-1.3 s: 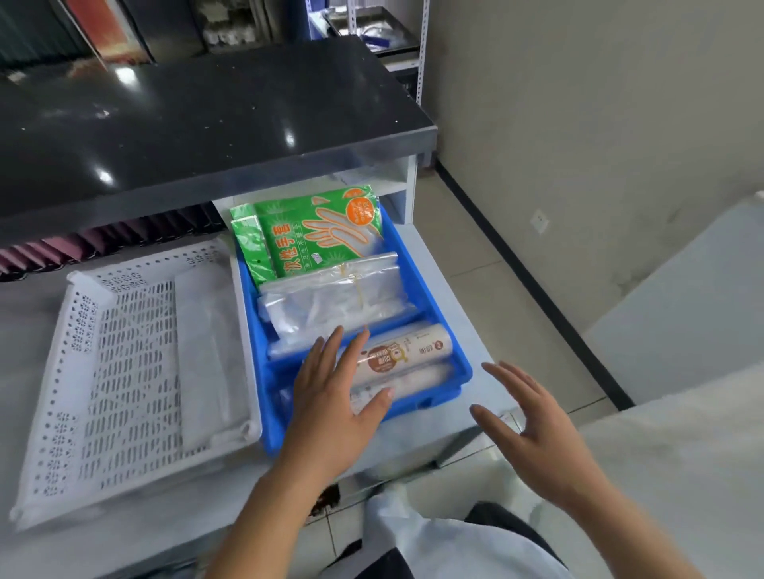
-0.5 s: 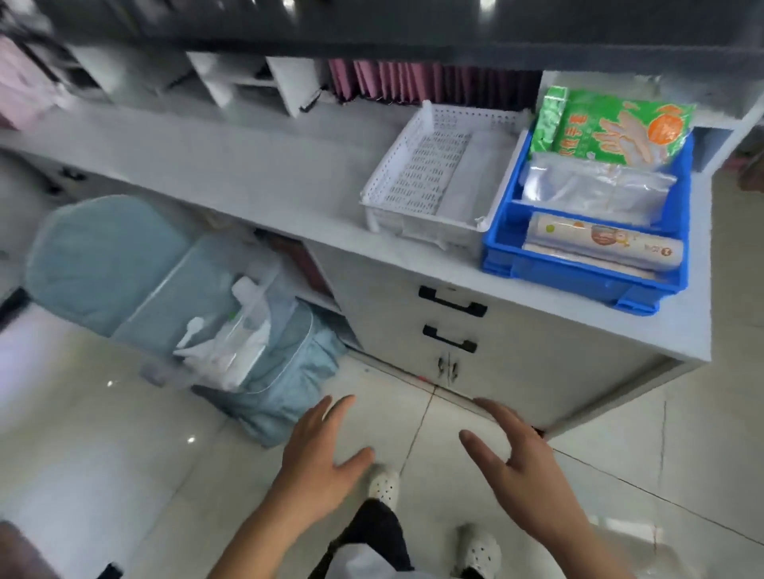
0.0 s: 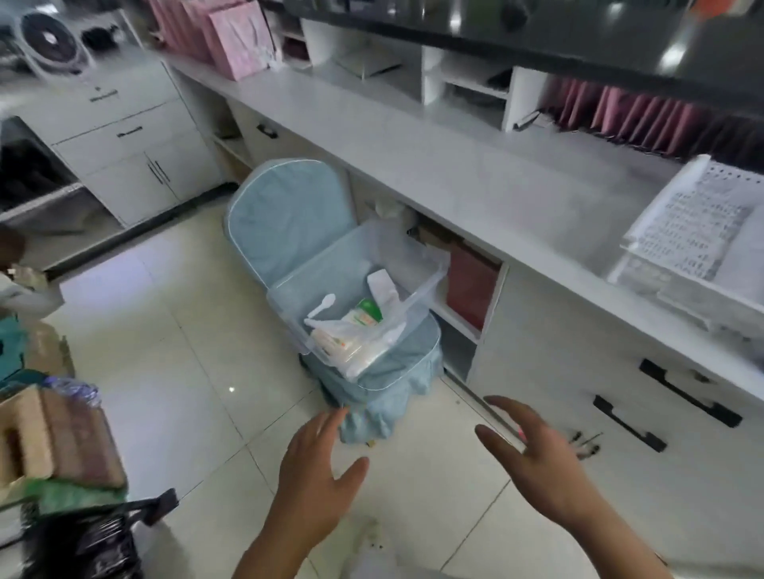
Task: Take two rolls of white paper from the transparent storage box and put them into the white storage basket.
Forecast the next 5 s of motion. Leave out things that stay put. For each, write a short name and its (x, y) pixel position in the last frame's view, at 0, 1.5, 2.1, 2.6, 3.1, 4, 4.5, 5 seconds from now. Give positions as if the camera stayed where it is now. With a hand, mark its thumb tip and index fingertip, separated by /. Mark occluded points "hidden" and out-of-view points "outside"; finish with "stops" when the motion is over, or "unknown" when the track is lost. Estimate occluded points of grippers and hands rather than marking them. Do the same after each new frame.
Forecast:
white rubber-banded bundle: (340, 332) (348, 326) (335, 270) (294, 216) (401, 216) (700, 191) (682, 225) (690, 202)
left hand: (370, 456)/(348, 405) (356, 329)/(351, 333) (325, 266)/(323, 274) (276, 224)/(288, 224) (392, 213)/(401, 208) (673, 190)/(681, 165) (646, 218)/(668, 205) (616, 202)/(625, 184)
right hand: (485, 433)/(488, 403) (390, 306)/(393, 308) (366, 269)/(359, 248) (312, 223)/(315, 229) (414, 220)/(413, 216) (701, 200)/(712, 181) (685, 235)/(709, 223) (665, 196)/(679, 183)

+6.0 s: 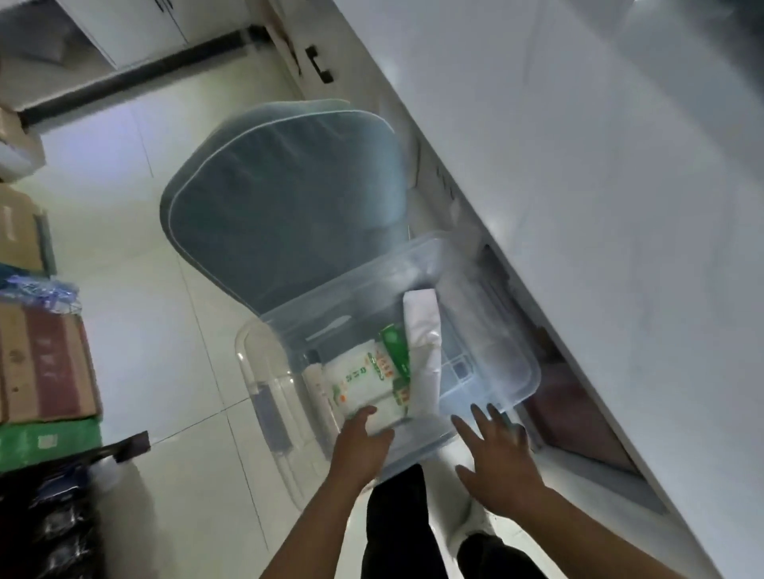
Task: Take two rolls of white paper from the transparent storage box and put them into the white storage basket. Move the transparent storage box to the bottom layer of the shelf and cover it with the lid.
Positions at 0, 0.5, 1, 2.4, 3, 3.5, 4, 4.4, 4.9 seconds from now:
white rubber-banded bundle: (423, 350) (423, 328) (414, 347) outside outside outside outside outside outside
left hand: (391, 430)/(376, 410) (455, 375)/(422, 344) (414, 371)/(409, 361) outside outside outside outside (519, 549)/(486, 454) (262, 502)/(244, 466)
right hand: (454, 462)/(453, 410) (458, 458)/(457, 425) (454, 430)/(455, 401) outside outside outside outside outside (408, 538)/(419, 483)

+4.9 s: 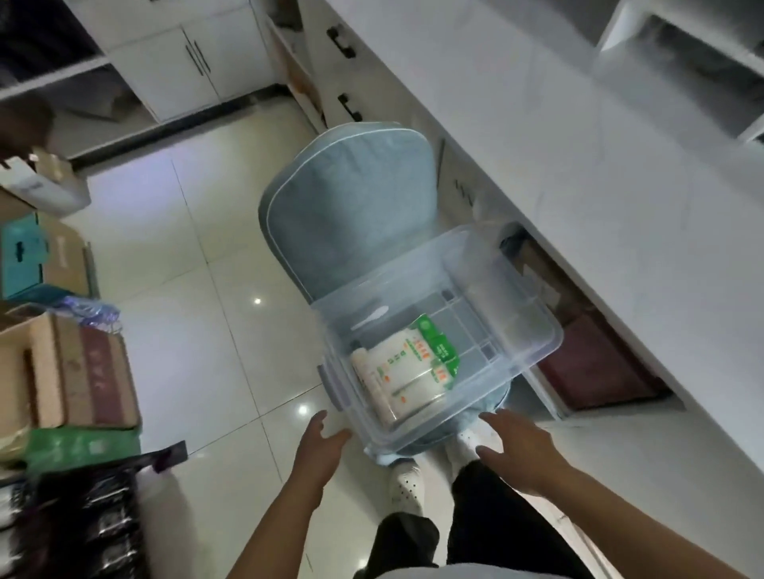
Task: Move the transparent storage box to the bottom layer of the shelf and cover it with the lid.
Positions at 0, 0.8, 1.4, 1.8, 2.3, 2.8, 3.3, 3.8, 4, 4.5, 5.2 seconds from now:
transparent storage box: (432, 340) (386, 356) (372, 381) (393, 473) outside outside outside outside outside outside outside
left hand: (351, 427)/(327, 407) (299, 404)/(286, 396) (248, 403)/(256, 393) (280, 410)/(286, 410) (510, 568)/(509, 557) outside unknown
right hand: (475, 444)/(476, 410) (451, 315)/(460, 298) (457, 312)/(469, 329) (542, 526)/(529, 555) outside unknown

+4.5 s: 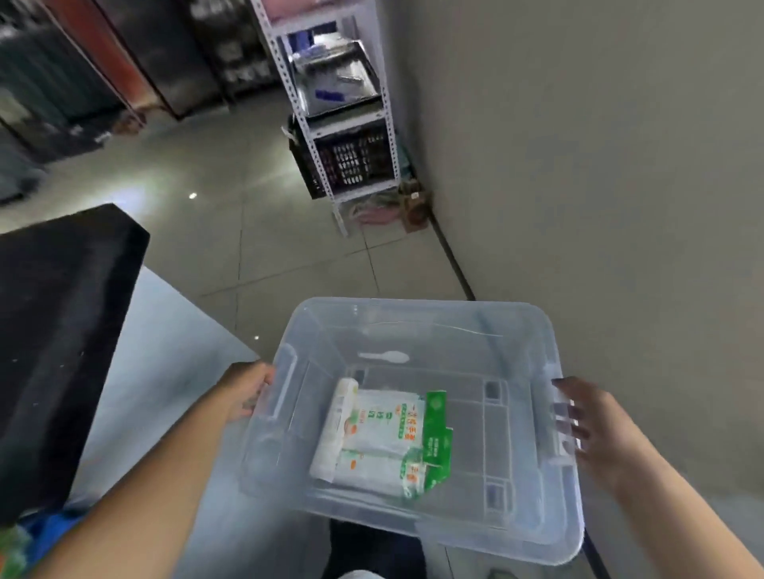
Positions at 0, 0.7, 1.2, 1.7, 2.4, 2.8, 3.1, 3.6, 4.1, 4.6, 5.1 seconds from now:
transparent storage box: (414, 424) (342, 186) (270, 148) (200, 125) (201, 67) (221, 68) (234, 87) (258, 126) (282, 142) (276, 142) (275, 144)
left hand: (271, 383)/(272, 382) (268, 217)/(273, 220) (200, 175)/(203, 178) (146, 160)/(149, 165) (162, 85)/(161, 83) (195, 69)/(195, 68) (222, 86)/(223, 88) (255, 118)/(259, 120) (281, 133)/(286, 134) (280, 132)/(288, 126) (273, 132)/(282, 125)
right hand: (551, 381)/(543, 385) (418, 142)/(414, 146) (319, 112)/(320, 113) (231, 81)/(231, 85) (241, 49)/(238, 50) (253, 63)/(259, 71) (259, 89)/(255, 87) (261, 134)/(262, 132) (291, 159)/(290, 160) (294, 154)/(301, 154) (306, 144)/(311, 140)

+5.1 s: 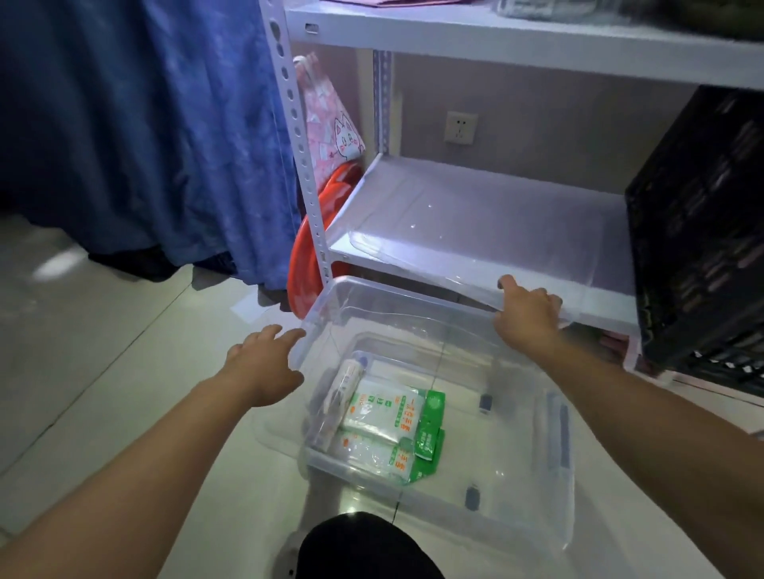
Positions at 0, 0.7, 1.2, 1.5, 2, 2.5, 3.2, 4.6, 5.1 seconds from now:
transparent box lid: (472, 245) (459, 205) (452, 322) (429, 382) (420, 400) (415, 399) (413, 396) (406, 389) (420, 392)
left hand: (301, 374)/(303, 326) (300, 330)/(271, 273) (289, 298)/(284, 314) (291, 357)/(286, 337) (264, 411)/(289, 359) (326, 344)/(304, 306) (306, 339)/(296, 329) (413, 404)/(417, 366) (301, 426)/(282, 365)
right hand: (506, 313)/(499, 294) (593, 252)/(623, 221) (607, 222)/(623, 199) (543, 294)/(552, 281) (430, 360)/(442, 328) (422, 361)/(436, 327) (422, 362)/(436, 331) (540, 412)/(551, 419) (537, 520)/(544, 484)

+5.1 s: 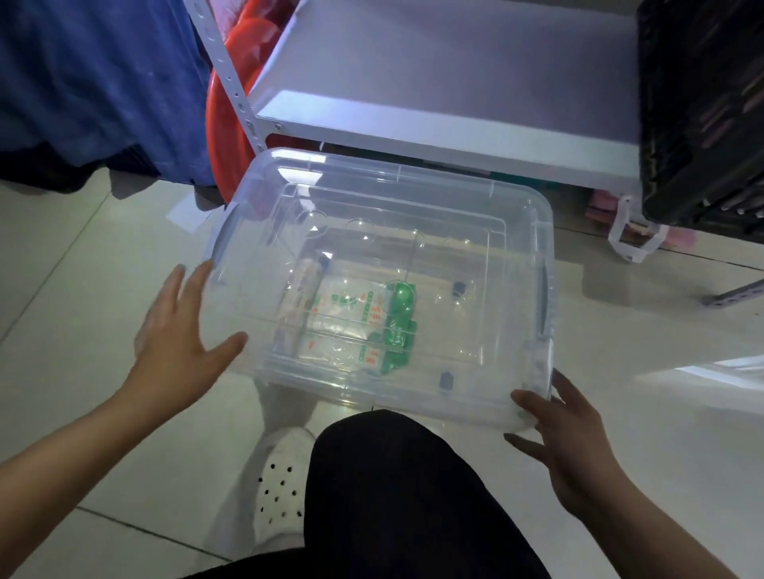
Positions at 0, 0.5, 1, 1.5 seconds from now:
transparent storage box: (384, 298) (396, 303) (571, 53) outside
transparent box lid: (384, 281) (393, 273) (519, 26) outside
left hand: (245, 332)/(207, 264) (207, 345)/(207, 311) (52, 222)/(76, 150) (175, 70)/(174, 6)
right hand: (515, 397)/(524, 361) (547, 390)/(544, 338) outside outside

